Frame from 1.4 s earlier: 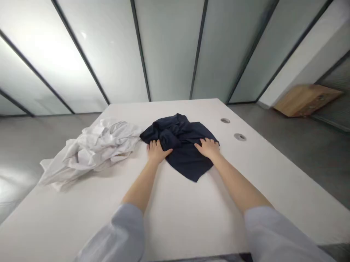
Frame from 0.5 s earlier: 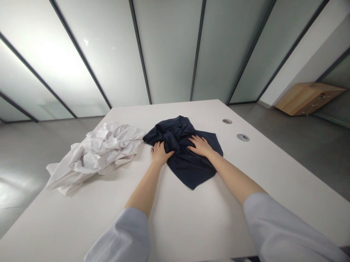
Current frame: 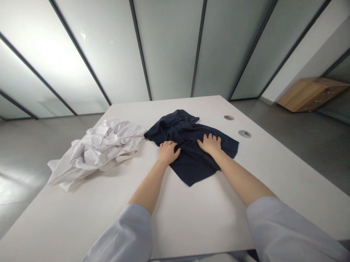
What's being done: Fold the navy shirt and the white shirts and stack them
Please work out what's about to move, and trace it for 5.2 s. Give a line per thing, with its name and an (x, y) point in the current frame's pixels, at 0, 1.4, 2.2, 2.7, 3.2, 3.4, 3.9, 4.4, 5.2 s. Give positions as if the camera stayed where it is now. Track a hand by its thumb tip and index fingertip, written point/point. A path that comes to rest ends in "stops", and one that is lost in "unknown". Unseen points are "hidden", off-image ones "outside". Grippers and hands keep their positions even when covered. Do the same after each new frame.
navy shirt: (189, 145) (184, 143) (185, 146) (186, 150) (185, 155) (185, 155) (183, 155) (183, 161) (185, 166)
left hand: (179, 149)/(177, 145) (168, 138)/(166, 136) (168, 153)/(164, 145) (168, 151)/(163, 146) (173, 144)/(168, 140) (172, 143)/(167, 137) (171, 143)/(165, 136) (172, 149)/(164, 141) (172, 129)/(169, 118)
right hand: (197, 139)/(205, 136) (195, 139)/(199, 133) (198, 143)/(199, 136) (200, 143)/(201, 137) (195, 148)/(199, 139) (195, 142)/(198, 140) (194, 140)/(197, 132) (193, 144)/(194, 136) (193, 125)/(194, 121)

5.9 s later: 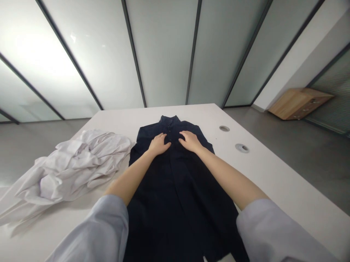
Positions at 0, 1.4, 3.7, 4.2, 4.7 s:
left hand: (170, 143)/(166, 134) (169, 157)/(163, 148) (169, 156)/(164, 148) unknown
right hand: (178, 139)/(178, 132) (193, 152)/(194, 146) (222, 136)/(225, 130) (188, 140)/(186, 132) (192, 141)/(195, 139)

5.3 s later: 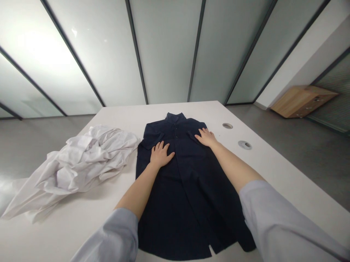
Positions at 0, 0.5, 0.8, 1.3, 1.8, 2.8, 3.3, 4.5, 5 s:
navy shirt: (183, 178) (181, 176) (181, 176) (179, 176) (178, 176) (179, 177) (180, 177) (181, 185) (182, 191)
left hand: (174, 153)/(168, 144) (171, 151)/(167, 144) (162, 148)/(159, 142) (149, 137)/(145, 132) (137, 131)/(132, 126) (158, 139)/(153, 135) (161, 143)/(156, 136) (158, 140)/(161, 137) (156, 150)/(158, 146)
right hand: (194, 135)/(198, 130) (187, 150)/(188, 143) (188, 150)/(188, 143) (188, 149)/(188, 143) (188, 149)/(188, 143) (188, 150)/(188, 143) (190, 148)/(189, 142) (193, 138)/(190, 136) (193, 149)/(191, 144)

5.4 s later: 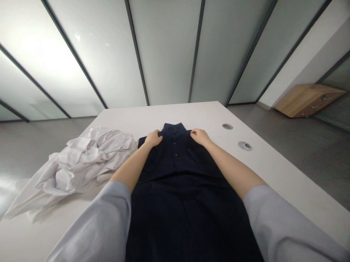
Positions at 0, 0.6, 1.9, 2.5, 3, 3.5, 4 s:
navy shirt: (180, 192) (181, 190) (181, 188) (181, 189) (179, 174) (179, 165) (179, 163)
left hand: (161, 137)/(160, 132) (165, 138)/(165, 132) (168, 136)/(161, 130) (165, 159)/(158, 151) (167, 148)/(159, 139) (166, 153)/(159, 145) (166, 155)/(159, 146)
right hand: (192, 135)/(190, 135) (187, 136)/(185, 134) (182, 133)/(185, 130) (189, 157)/(192, 148) (186, 145)/(188, 138) (187, 150)/(190, 143) (186, 154)/(190, 145)

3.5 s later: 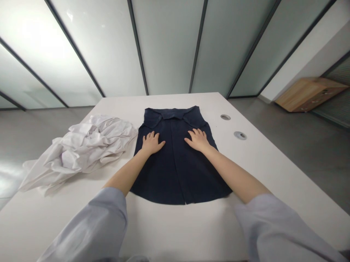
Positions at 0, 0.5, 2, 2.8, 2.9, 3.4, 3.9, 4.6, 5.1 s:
navy shirt: (177, 153) (177, 150) (175, 140) (176, 137) (175, 137) (174, 136) (175, 133) (178, 151) (177, 138)
left hand: (164, 141)/(158, 134) (165, 143)/(158, 134) (166, 150)/(166, 150) (175, 160)/(178, 157) (173, 156)/(177, 155) (176, 164)/(177, 151) (144, 153)/(148, 149) (131, 150)/(133, 149) unknown
right hand: (184, 138)/(188, 132) (183, 142)/(188, 134) (188, 149)/(186, 149) (180, 158)/(181, 154) (179, 163)/(179, 155) (190, 150)/(187, 147) (208, 150)/(202, 147) unknown

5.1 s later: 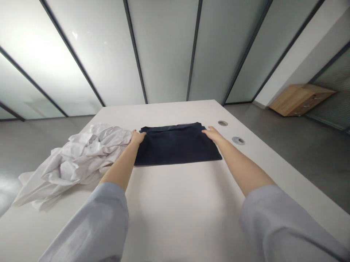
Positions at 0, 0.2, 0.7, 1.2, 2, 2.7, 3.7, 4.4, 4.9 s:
navy shirt: (177, 145) (176, 145) (178, 153) (176, 151) (176, 151) (175, 152) (176, 146) (176, 146) (175, 141)
right hand: (203, 129)/(205, 125) (203, 135)/(202, 129) (204, 140)/(204, 141) (207, 129)/(204, 127) (186, 139)/(191, 134) (181, 136)/(184, 132) (176, 150)/(178, 143) (179, 151)/(180, 147) (177, 150)/(177, 143)

